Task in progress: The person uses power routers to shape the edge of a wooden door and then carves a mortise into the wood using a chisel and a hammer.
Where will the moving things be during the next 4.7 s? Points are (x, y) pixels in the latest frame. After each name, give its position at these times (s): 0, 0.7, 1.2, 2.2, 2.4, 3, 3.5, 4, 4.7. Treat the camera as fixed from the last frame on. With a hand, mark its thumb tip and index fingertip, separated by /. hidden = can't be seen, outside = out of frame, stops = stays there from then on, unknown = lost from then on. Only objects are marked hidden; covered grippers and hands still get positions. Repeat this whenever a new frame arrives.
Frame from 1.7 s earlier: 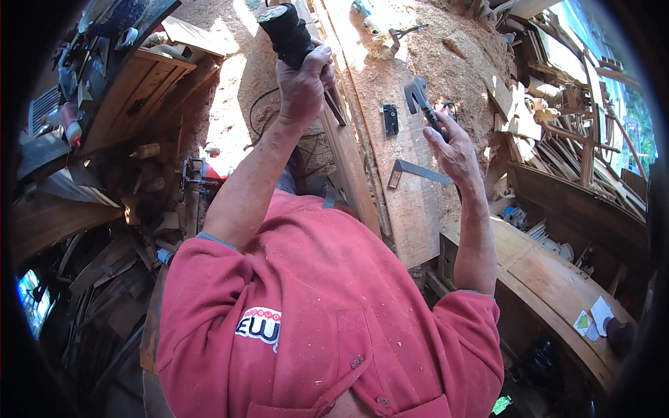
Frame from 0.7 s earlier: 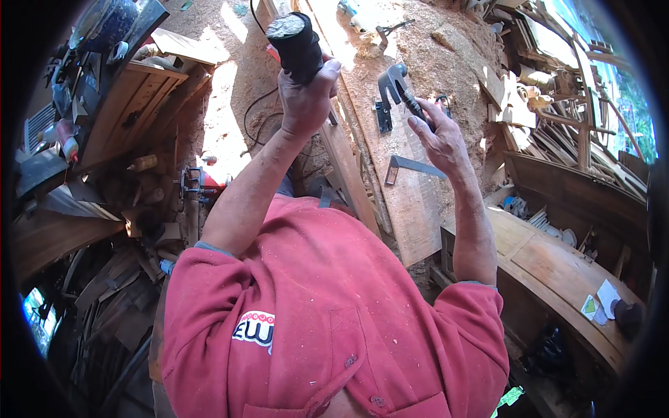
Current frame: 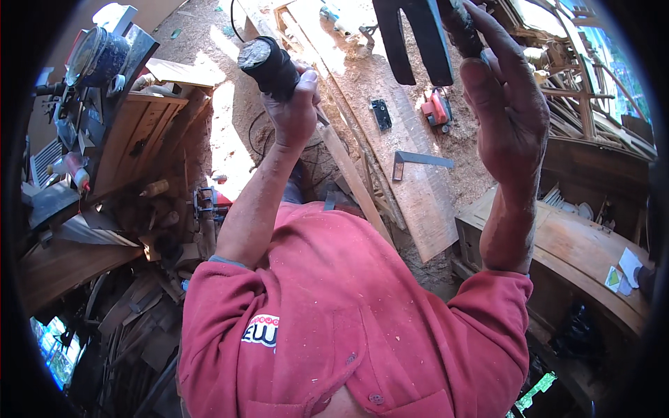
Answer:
chisel with black wrapped handle: (282, 84) (293, 103) (317, 107) (273, 52) (274, 50) (272, 56) (301, 58) (308, 60) (310, 51)
claw hammer: (458, 29) (379, 15) (370, 89) outside outside (379, 4) (385, 1) (410, 19) (414, 10)
left hand: (309, 73)/(303, 71) (324, 92)/(315, 84) (338, 101)/(328, 83) (290, 42)/(289, 48) (294, 43)/(292, 48) (284, 42)/(287, 47) (300, 23)/(307, 32) (305, 30)/(314, 36) (321, 32)/(328, 37)
right hand: (469, 62)/(472, 9) (407, 77)/(392, 5) (397, 122)/(358, 73) outside outside outside outside (406, 25)/(404, 5) (408, 15)/outside

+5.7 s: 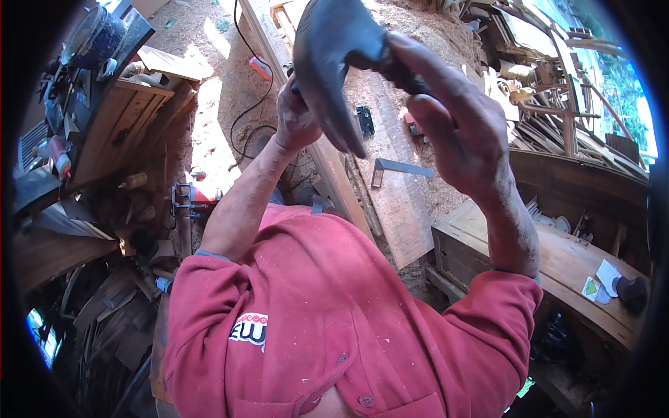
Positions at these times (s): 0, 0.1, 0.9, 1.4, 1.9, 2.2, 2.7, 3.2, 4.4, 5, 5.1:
chisel with black wrapped handle: (296, 86) (299, 70) (308, 59) (315, 55) (316, 55) (299, 55) (316, 53) (329, 56) (287, 45) (279, 50) (280, 51)
claw hammer: (395, 69) (455, 65) (454, 69) (451, 67) (447, 64) (450, 67) (447, 65) (456, 63) (426, 72) (386, 12) outside
left hand: (329, 95)/(325, 72) (320, 77)/(317, 61) (332, 51)/(312, 17) (335, 53)/(323, 16) (334, 53)/(321, 16) (322, 54)/(317, 46) (336, 49)/(328, 20) (350, 54)/(342, 27) (320, 49)/(313, 43) (291, 32)/(294, 35) (291, 33)/(293, 37)
right hand: (410, 106)/(399, 46) (444, 99)/(444, 28) (462, 93)/(466, 53) (458, 93)/(460, 54) (454, 90)/(458, 50) (456, 89)/(458, 49) (450, 88)/(455, 51) (461, 84)/(467, 45) (430, 99)/(423, 50) (388, 26)/outside (378, 3)/outside

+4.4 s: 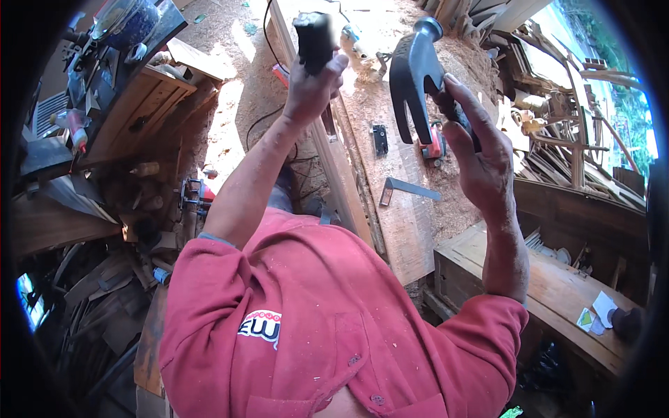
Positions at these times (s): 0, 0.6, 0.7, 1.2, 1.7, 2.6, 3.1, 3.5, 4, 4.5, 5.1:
chisel with black wrapped handle: (317, 61) (306, 64) (307, 65) (297, 64) (308, 102) (294, 75) (258, 41) (268, 1) (265, 9) stops
claw hammer: (443, 100) (411, 40) (406, 22) (417, 62) (423, 87) (386, 170) (378, 158) (379, 146) (381, 166) (377, 155) (377, 160)
left hand: (347, 68)/(341, 62) (320, 48)/(322, 51) (320, 49)/(321, 53) (308, 50)/(308, 55) (327, 109)/(312, 101) (315, 81)/(294, 79) (264, 36)/(269, 28) outside outside (283, 1)/outside (282, 0)/outside
right hand: (445, 126)/(442, 80) (412, 54)/(411, 23) (405, 32)/(406, 5) (337, 8)/outside (410, 91)/(412, 90) (378, 176)/(381, 178) (368, 160)/(373, 160) (368, 150)/(375, 144) (373, 169)/(375, 168) (370, 161)/(376, 155) (367, 165)/(374, 160)

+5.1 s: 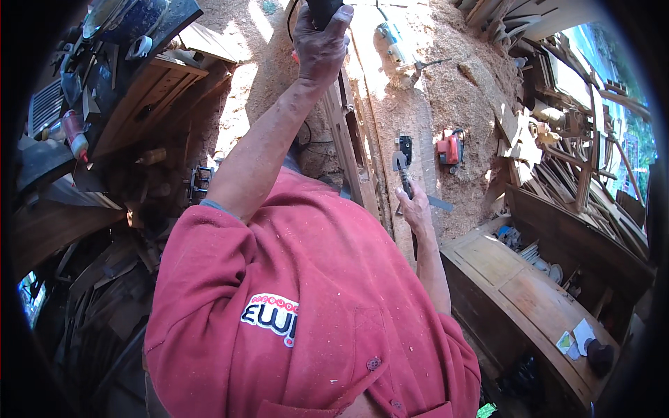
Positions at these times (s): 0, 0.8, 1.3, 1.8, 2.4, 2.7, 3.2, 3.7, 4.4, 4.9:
chisel with black wrapped handle: (324, 21) (332, 20) (337, 20) (353, 35) (344, 37) (332, 33) (323, 39) (330, 58) (348, 46) (303, 45)
claw hammer: (407, 185) (410, 177) (413, 171) (465, 99) (427, 50) (547, 52) (525, 57) (542, 64) (533, 60) (535, 87)
left hand: (343, 11)/outside (351, 17)/outside (359, 17)/outside (379, 32)/(362, 21) (382, 46)/(356, 30) (356, 33)/(343, 27) (345, 32)/(343, 36) (350, 47)/(344, 45) (374, 44)/(361, 35) (319, 32)/(320, 38)
right hand: (397, 190)/(403, 183) (403, 182)/(409, 172) (406, 174)/(411, 165) (469, 118)/(475, 87) (462, 52)/outside (542, 75)/(551, 30) (531, 81)/(541, 29) (517, 83)/(530, 27) (526, 74)/(549, 22) (527, 110)/(541, 61)

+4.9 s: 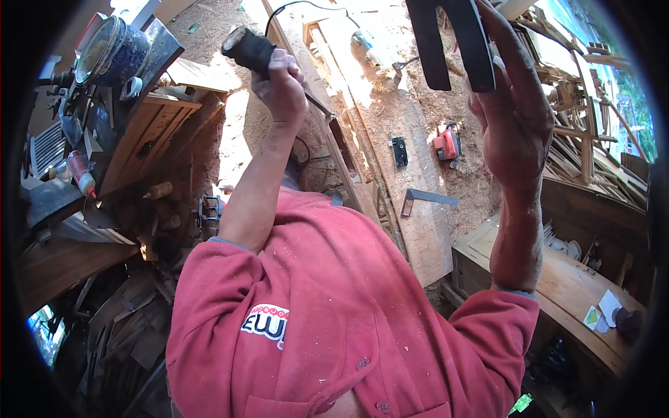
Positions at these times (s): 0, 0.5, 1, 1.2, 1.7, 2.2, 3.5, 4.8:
chisel with black wrapped handle: (272, 67) (262, 66) (273, 57) (278, 52) (309, 39) (311, 66) (284, 60) (270, 47)
claw hammer: (479, 47) (447, 67) (447, 65) (448, 62) (435, 45) (373, 40) (439, 22) (420, 22)
left hand: (284, 52)/(286, 57) (262, 47)/(273, 54) (279, 41)/(286, 48) (289, 37)/(293, 44) (330, 34)/(322, 35) (337, 62)/(326, 51) (299, 46)/(299, 52) (304, 53)/(301, 54)
right hand: (477, 72)/(477, 19) (448, 94)/(444, 41) (453, 90)/(454, 41) (455, 85)/(457, 36) (448, 72)/(448, 19) (400, 80)/(379, 32) (444, 38)/outside (416, 55)/outside

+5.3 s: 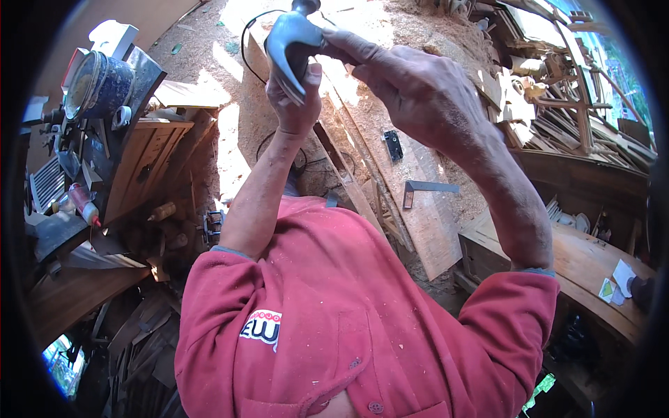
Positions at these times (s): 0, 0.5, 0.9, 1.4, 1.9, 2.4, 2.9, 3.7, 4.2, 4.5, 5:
chisel with black wrapped handle: (296, 75) (301, 49) (309, 42) (292, 45) (301, 47) (298, 79) (300, 92) (304, 108) (311, 111) (318, 120) (284, 105)
claw hammer: (343, 52) (371, 28) (370, 20) (404, 2) outside (348, 54) (379, 24) (472, 117) (457, 130) (453, 140) (419, 148)
left hand: (316, 65)/(308, 59) (332, 49)/(319, 45) (340, 38)/(325, 40) (317, 40)/(308, 42) (326, 43)/(314, 45) (328, 71)/(311, 56) (323, 82)/(307, 73) (319, 116)/(304, 102) (314, 118)/(306, 112) (313, 119)/(313, 116) (284, 110)/(282, 102)
right hand: (374, 67)/(349, 23) (391, 54)/(376, 10) (391, 43)/outside (401, 7)/outside (402, 0)/outside (383, 72)/(360, 25) (374, 94)/(353, 39) (460, 117)/(455, 95) (439, 134)/(442, 111) (437, 145)/(443, 121) (411, 162)/(420, 135)

